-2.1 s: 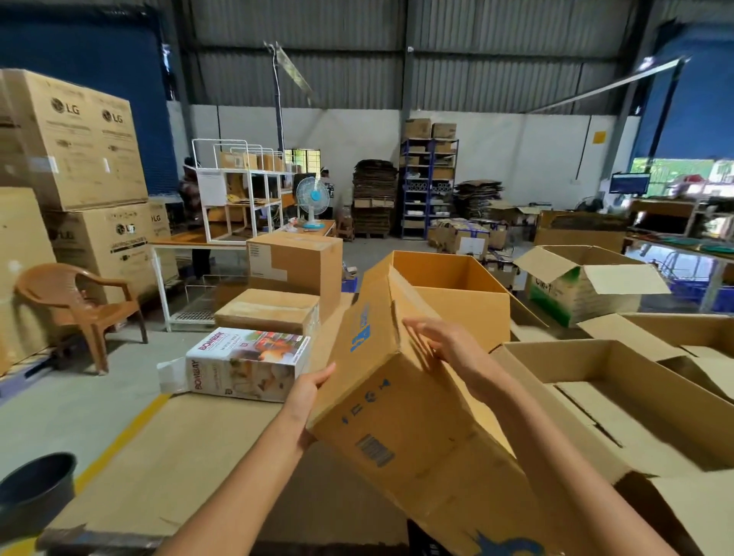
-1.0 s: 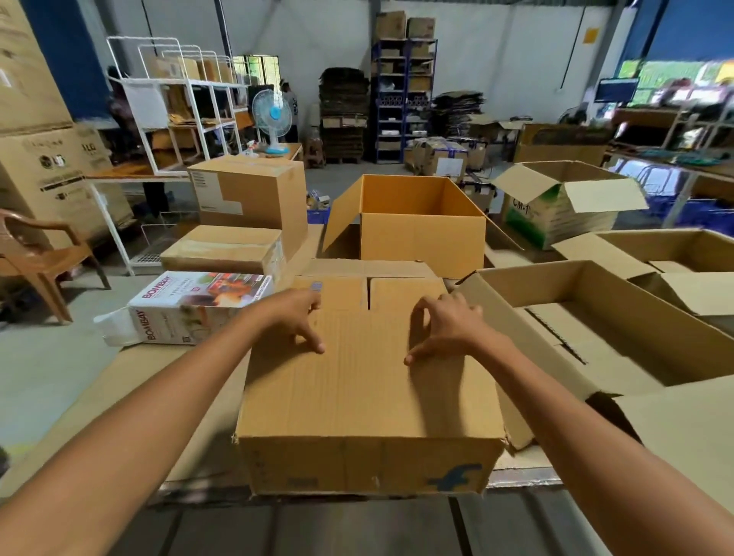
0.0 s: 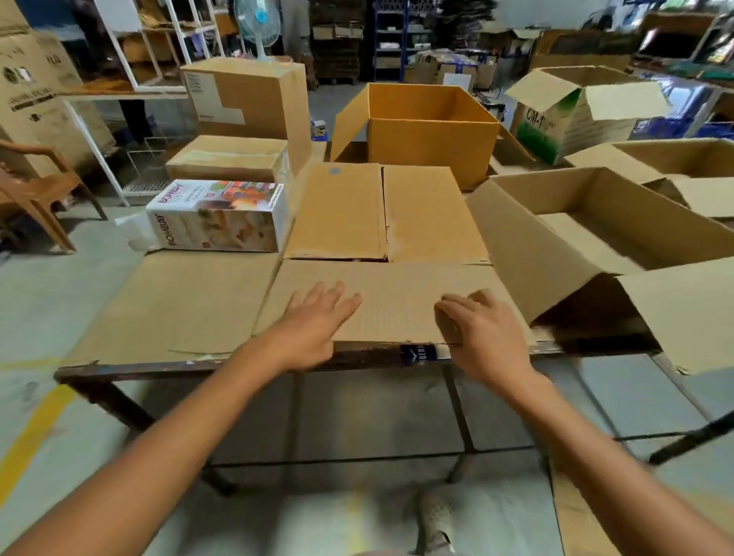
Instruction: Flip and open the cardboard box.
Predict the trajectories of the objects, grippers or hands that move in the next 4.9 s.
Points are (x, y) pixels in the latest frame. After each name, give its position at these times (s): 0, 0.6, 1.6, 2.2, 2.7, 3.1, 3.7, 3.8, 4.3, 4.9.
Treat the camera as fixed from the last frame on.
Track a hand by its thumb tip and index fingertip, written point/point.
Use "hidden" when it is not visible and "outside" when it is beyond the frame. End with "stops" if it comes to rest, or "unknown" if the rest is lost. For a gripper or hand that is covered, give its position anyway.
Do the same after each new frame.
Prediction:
brown cardboard box with blue logo: (378, 252) (386, 260) (372, 247) (414, 270) (430, 270) (398, 287) (396, 279) (402, 274) (400, 258) (390, 238)
left hand: (314, 333)/(356, 288) (360, 271)/(356, 246) (207, 206)/(204, 185) (256, 305)/(255, 289) (301, 300)/(307, 298) (304, 248)/(300, 251) (310, 256)/(301, 240) (304, 255)/(297, 236) (475, 228)/(469, 235) (482, 218)/(477, 209)
right hand: (456, 335)/(444, 321) (432, 279)/(434, 263) (381, 261)/(386, 268) (318, 290)/(330, 289) (333, 284)/(340, 282) (317, 271)/(319, 276) (441, 194)/(438, 188) (492, 149)/(487, 152) (577, 214)/(589, 213) (509, 241)/(511, 274)

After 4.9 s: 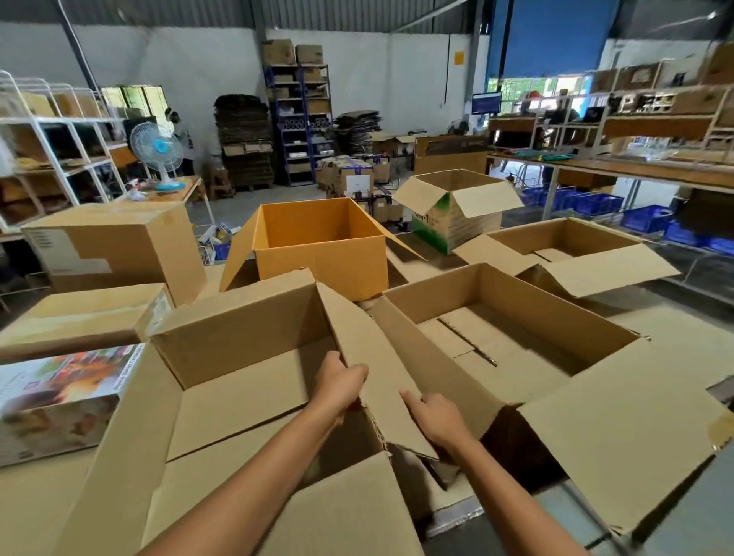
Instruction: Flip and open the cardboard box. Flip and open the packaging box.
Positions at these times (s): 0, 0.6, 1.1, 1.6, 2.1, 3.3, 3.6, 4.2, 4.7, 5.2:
brown cardboard box with blue logo: (264, 413) (267, 467) (249, 473) (266, 413) (274, 411) (346, 400) stops
left hand: (362, 371)/(355, 361) (293, 424)/(300, 416) (107, 508)/(115, 440) (167, 382)/(157, 349) (195, 355)/(186, 347) outside outside outside outside outside
right hand: (401, 387)/(414, 421) (379, 444)/(378, 422) (364, 429)/(371, 385) (319, 350)/(321, 330) (324, 319)/(325, 317) outside outside outside outside outside

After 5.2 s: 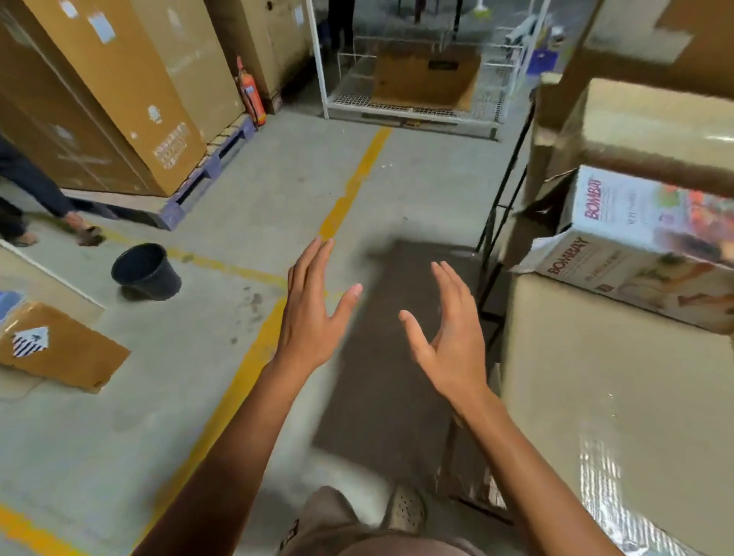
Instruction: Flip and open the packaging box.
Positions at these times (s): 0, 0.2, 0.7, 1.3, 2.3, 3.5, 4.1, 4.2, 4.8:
Bombay printed packaging box: (648, 246) (648, 246) (648, 246) (655, 254) (663, 320) outside outside (723, 449) (732, 458)
left hand: (355, 281)/(329, 242) (401, 226)/(387, 188) (522, 156)/(533, 120) (644, 191)/(650, 184) (647, 210)/(633, 227) outside outside outside outside
right hand: (406, 310)/(434, 265) (446, 262)/(483, 227) (550, 218)/(610, 197) (635, 218)/(699, 259) (729, 285)/(668, 265) outside outside outside outside

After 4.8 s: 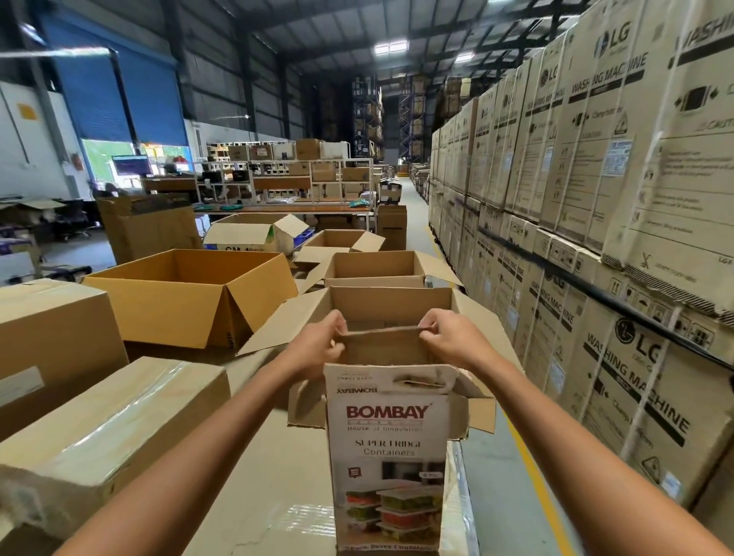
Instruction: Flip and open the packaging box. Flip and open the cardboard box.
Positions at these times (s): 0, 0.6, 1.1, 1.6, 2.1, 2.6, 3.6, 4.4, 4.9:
Bombay printed packaging box: (388, 447) (387, 449) (387, 448) (387, 449) (271, 456) stops
left hand: (343, 346)/(345, 333) (351, 331)/(349, 335) (375, 424)/(374, 348) (382, 392)/(369, 343) (323, 367)/(315, 324) outside outside outside (55, 422)/(57, 406)
right hand: (420, 331)/(421, 329) (410, 321)/(413, 326) (388, 410)/(397, 348) (393, 368)/(406, 343) (434, 383)/(455, 358) outside outside outside/(45, 462) (118, 443)/(173, 413)

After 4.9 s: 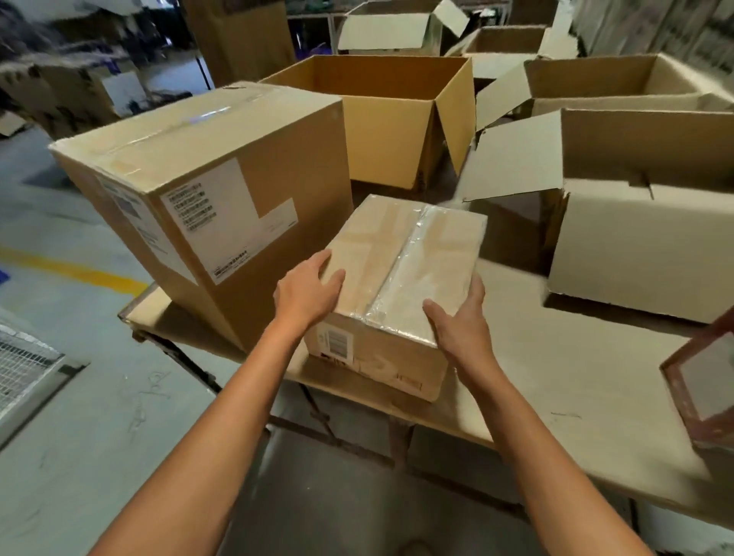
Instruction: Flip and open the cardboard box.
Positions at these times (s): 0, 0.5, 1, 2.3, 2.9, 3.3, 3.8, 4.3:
small taped cardboard box: (396, 292) (396, 318) (403, 350) (448, 351) (402, 332) (436, 331) (440, 326) (410, 358)
left hand: (343, 267)/(327, 248) (342, 293)/(325, 270) (363, 339)/(357, 301) (383, 298)/(413, 311) (353, 315)/(361, 318) (394, 290)/(394, 272) (418, 291)/(413, 256) (409, 321)/(391, 353)
right hand: (423, 299)/(468, 270) (459, 326)/(448, 324) (456, 448)/(442, 451) (473, 323)/(467, 302) (402, 334)/(438, 303) (440, 319)/(478, 294) (453, 318)/(477, 287) (466, 403)/(474, 400)

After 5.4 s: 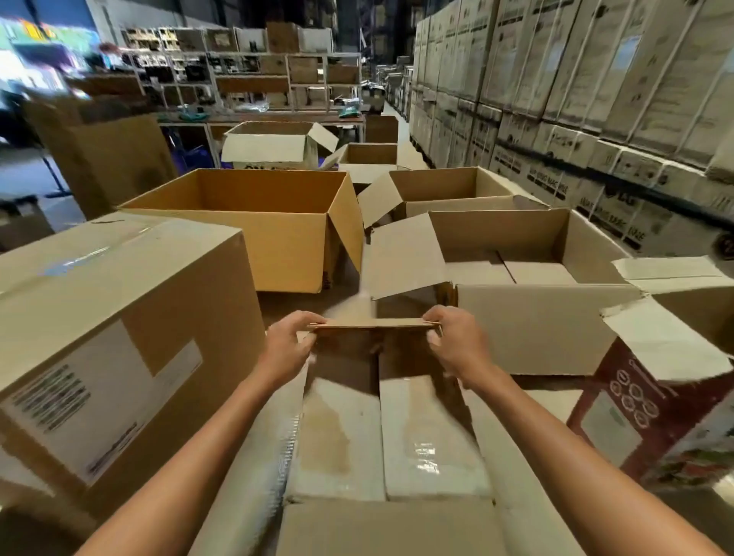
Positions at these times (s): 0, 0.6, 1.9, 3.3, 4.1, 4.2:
small taped cardboard box: (387, 436) (381, 422) (401, 454) (383, 457) (424, 473) (424, 488)
left hand: (315, 333)/(326, 323) (329, 317)/(329, 326) (335, 427)/(315, 389) (307, 442)/(318, 433) (353, 435)/(341, 423) (345, 444)/(327, 415)
right hand: (429, 332)/(423, 315) (421, 312)/(415, 317) (542, 395)/(537, 400) (469, 436)/(461, 396) (485, 491)/(509, 452) (477, 503)/(502, 457)

